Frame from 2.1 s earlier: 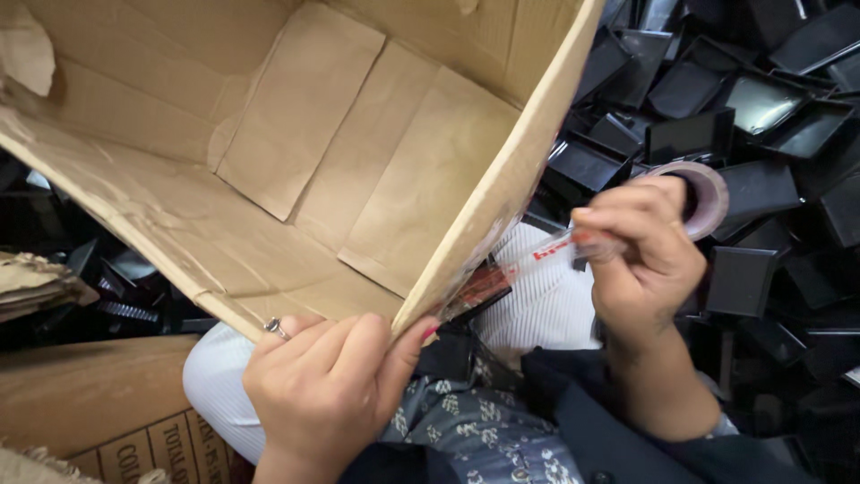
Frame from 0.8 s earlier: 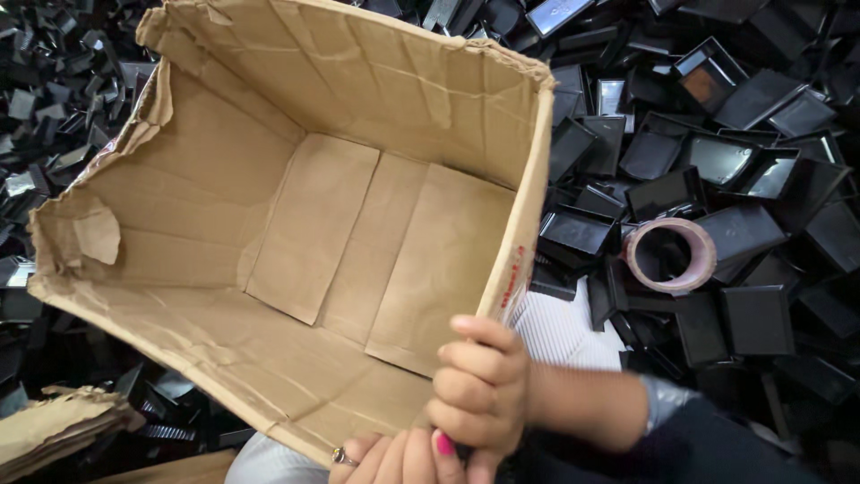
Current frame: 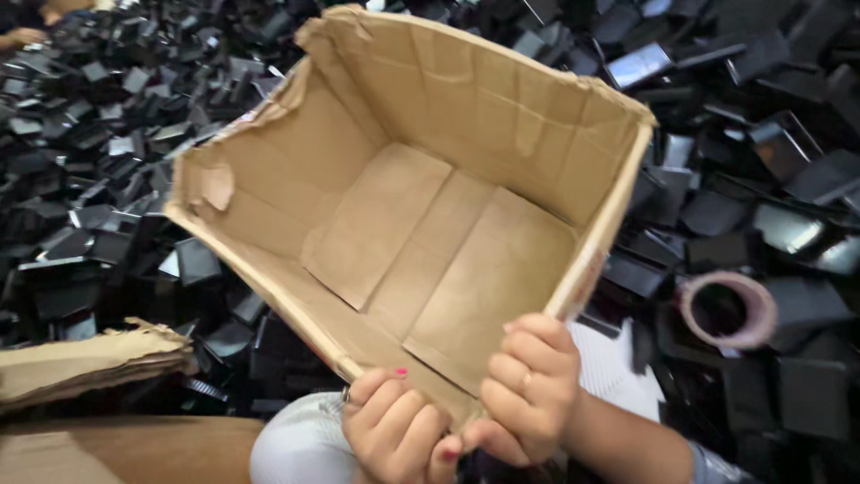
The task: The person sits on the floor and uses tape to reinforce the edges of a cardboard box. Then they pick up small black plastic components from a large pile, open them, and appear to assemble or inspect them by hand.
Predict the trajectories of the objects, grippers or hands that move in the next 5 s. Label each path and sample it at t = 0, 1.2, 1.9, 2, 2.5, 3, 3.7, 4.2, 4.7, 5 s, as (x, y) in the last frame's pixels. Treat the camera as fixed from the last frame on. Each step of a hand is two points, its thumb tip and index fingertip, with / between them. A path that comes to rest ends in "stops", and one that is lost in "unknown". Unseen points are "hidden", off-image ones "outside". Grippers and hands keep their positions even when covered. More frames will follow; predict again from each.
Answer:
open cardboard box: (410, 222) (479, 77) (621, 108) (629, 126) stops
roll of red-printed tape: (727, 311) (727, 311) (727, 311) (727, 311) outside outside outside hidden hidden hidden
left hand: (462, 440)/(440, 416) (498, 241)/(439, 204) (493, 406)/(473, 357) (463, 408)/(445, 367) (453, 423)/(452, 390) (477, 423)/(479, 376) (471, 467)/(465, 404) outside/(494, 405) (458, 374)/(418, 333) (448, 316)/(428, 281)
right hand: (466, 444)/(491, 392) (823, 202)/(836, 185) (721, 180)/(785, 130) (701, 272)/(739, 254) (843, 376)/outside outside outside (518, 361)/(528, 318) (501, 457)/(474, 377) (521, 377)/(473, 324)

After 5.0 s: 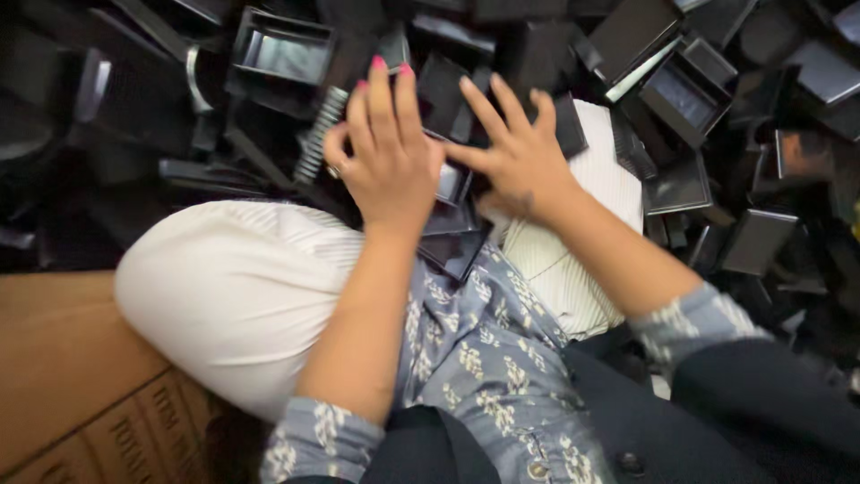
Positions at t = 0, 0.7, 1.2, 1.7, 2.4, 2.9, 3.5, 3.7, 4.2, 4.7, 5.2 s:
left hand: (416, 133)/(403, 72) (466, 295)/(493, 201) (431, 176)/(453, 106) (372, 152)/(302, 45) (394, 254)/(382, 258) (217, 206)/(186, 186) (362, 332)/(367, 319) (349, 324)/(351, 309) (339, 301)/(341, 288) (337, 296)/(340, 282) (313, 290)/(313, 279)
right hand: (490, 214)/(444, 147) outside (472, 59)/(485, 8) (486, 91)/(504, 39) (468, 265)/(486, 237) (695, 62)/(730, 20) (537, 188)/(539, 164) (440, 237)/(393, 200) (435, 150)/(421, 144) (393, 130)/(394, 100) (411, 191)/(401, 180)

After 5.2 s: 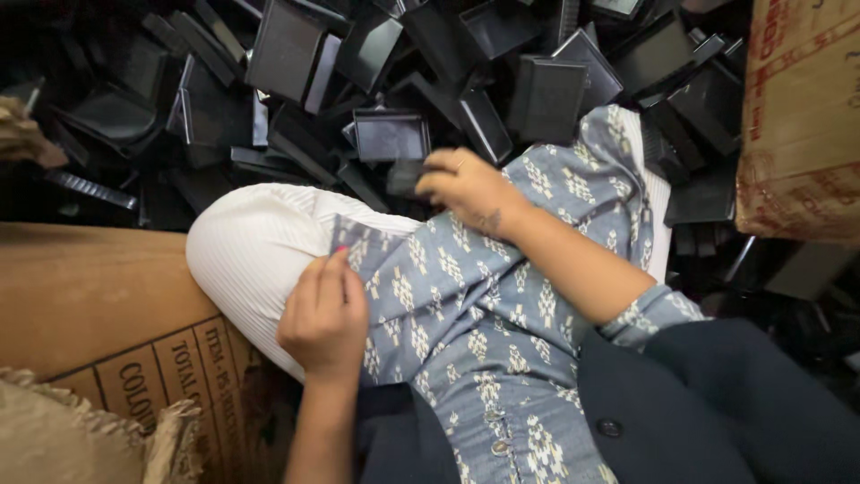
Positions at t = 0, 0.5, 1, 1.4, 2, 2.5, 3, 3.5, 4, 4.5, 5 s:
black plastic case half: hidden hidden (624, 157) (620, 117) (491, 212) (499, 229) (481, 292) (505, 311) (502, 315) (486, 274) (486, 274)
ribbed black plastic case half: hidden hidden hidden (401, 104) (470, 229) (480, 229) (470, 292) (497, 313) (493, 316) (488, 281) (488, 281)
left hand: (337, 262)/(338, 251) (270, 187)/(239, 165) (414, 104)/(437, 80) (415, 148)/(377, 42) (457, 237)/(473, 185) (496, 279)/(476, 199) (503, 307)/(480, 289) (531, 337)/(497, 299) (516, 338)/(476, 298) (425, 124)/(410, 158) (469, 148)/(455, 138)
right hand: (439, 185)/(430, 175) (574, 146)/(562, 131) (595, 184)/(641, 135) (600, 159)/(678, 79) (514, 227)/(496, 189) (510, 260)/(504, 202) (506, 310)/(485, 253) (495, 351)/(457, 274) (471, 349)/(453, 253) (488, 163)/(514, 77) (531, 84)/(524, 65)

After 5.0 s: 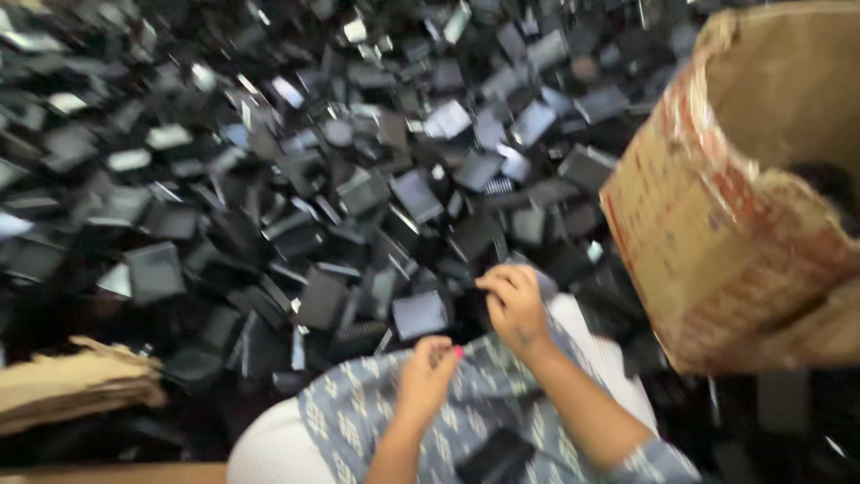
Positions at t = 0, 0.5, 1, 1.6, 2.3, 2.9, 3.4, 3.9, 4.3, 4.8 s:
ribbed black plastic case half: (531, 280) (462, 344) (492, 345) (458, 354) (453, 338) (438, 349) (446, 366) (413, 363) (431, 363) (417, 363)
black plastic case half: hidden (431, 338) (469, 348) (437, 348) (431, 343) (423, 349) (452, 359) (454, 347) (461, 320) (429, 356)
left hand: (459, 345)/(448, 339) (441, 329)/(438, 318) (462, 336)/(470, 317) (423, 322)/(441, 320) (445, 339)/(444, 326) (439, 335)/(419, 318) (451, 344)/(440, 328) (403, 330)/(388, 328) (440, 335)/(423, 321) (426, 351)/(406, 332)
right hand: (491, 294)/(482, 284) (467, 332)/(477, 321) (495, 293)/(477, 299) (461, 333)/(448, 320) (449, 358)/(462, 309) (453, 345)/(442, 319) (449, 337)/(450, 328) (458, 322)/(455, 308) (479, 316)/(481, 298) (445, 372)/(450, 349)

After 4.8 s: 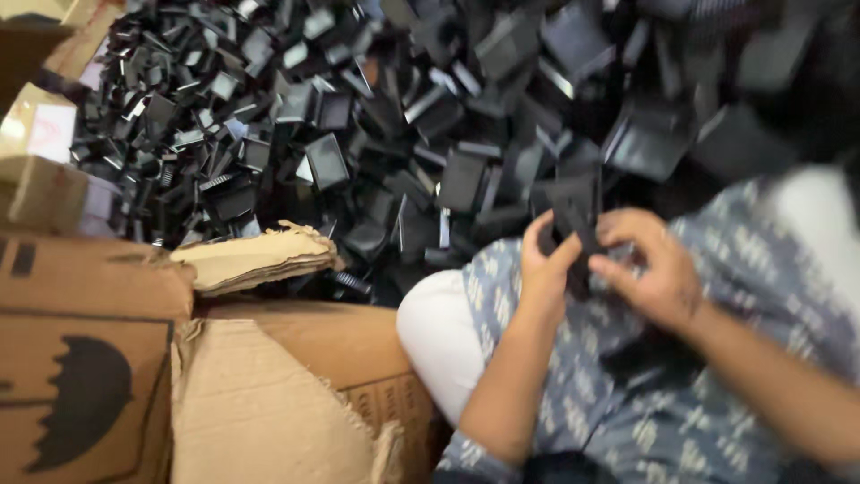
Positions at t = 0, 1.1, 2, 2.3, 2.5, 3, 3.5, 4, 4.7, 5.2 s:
ribbed black plastic case half: (564, 249) (563, 248) (563, 263) (555, 255) (563, 260) (560, 261) (569, 244) (544, 262) (554, 262) (566, 256)
black plastic case half: (580, 242) (593, 248) (669, 312) (625, 334) stops
black plastic case lid: hidden hidden hidden hidden hidden hidden hidden hidden (637, 214) (629, 181)
left hand: (576, 238)/(554, 215) (603, 274)/(579, 206) (532, 217)/(534, 214) (508, 218)/(535, 220) (512, 217)/(544, 218) (519, 217)/(546, 220) (532, 220)/(557, 208) (522, 223)/(523, 223) (552, 229)/(533, 221) (556, 227)/(550, 220)
right hand: (596, 264)/(606, 239) (606, 288)/(593, 231) (667, 361)/(648, 272) (606, 230)/(616, 167) (592, 218)/(603, 169) (605, 219)/(618, 202) (594, 227)/(597, 210) (600, 248)/(608, 226) (612, 211)/(629, 201) (649, 203)/(658, 189)

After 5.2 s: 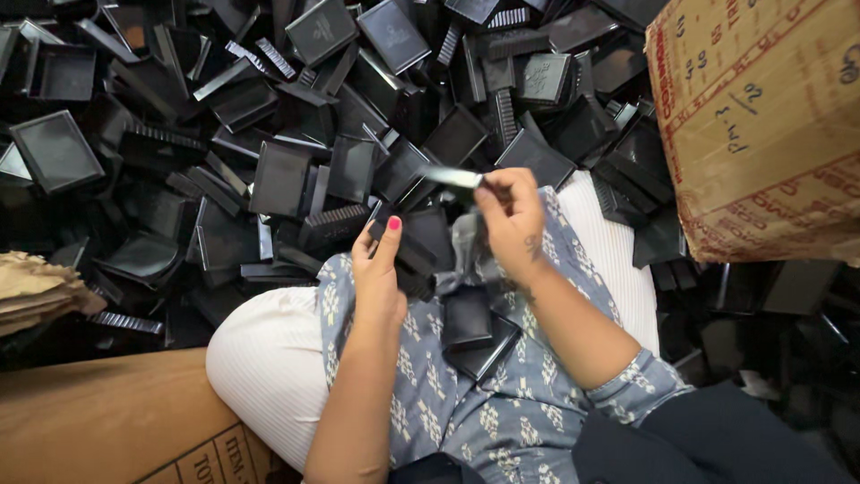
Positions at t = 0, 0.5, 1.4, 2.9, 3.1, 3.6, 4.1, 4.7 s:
ribbed black plastic case half: (404, 253) (414, 255) (407, 272) (495, 222) (492, 230) (514, 258) (529, 253) (500, 272)
black plastic case lid: (454, 177) (434, 244) (534, 270) (503, 213) (505, 216) (528, 246) (523, 267) (513, 266)
left hand: (393, 225)/(385, 218) (412, 233)/(406, 210) (367, 219)/(397, 217) (509, 264)/(496, 218) (507, 261)/(500, 215) (524, 288)/(515, 242) (529, 292)/(497, 252) (512, 290)/(495, 257)
right hand: (472, 198)/(477, 185) (430, 271)/(437, 233) (521, 270)/(506, 199) (498, 226)/(504, 172) (499, 233)/(500, 174) (514, 242)/(506, 217) (554, 192)/(549, 216) (526, 222)/(530, 236)

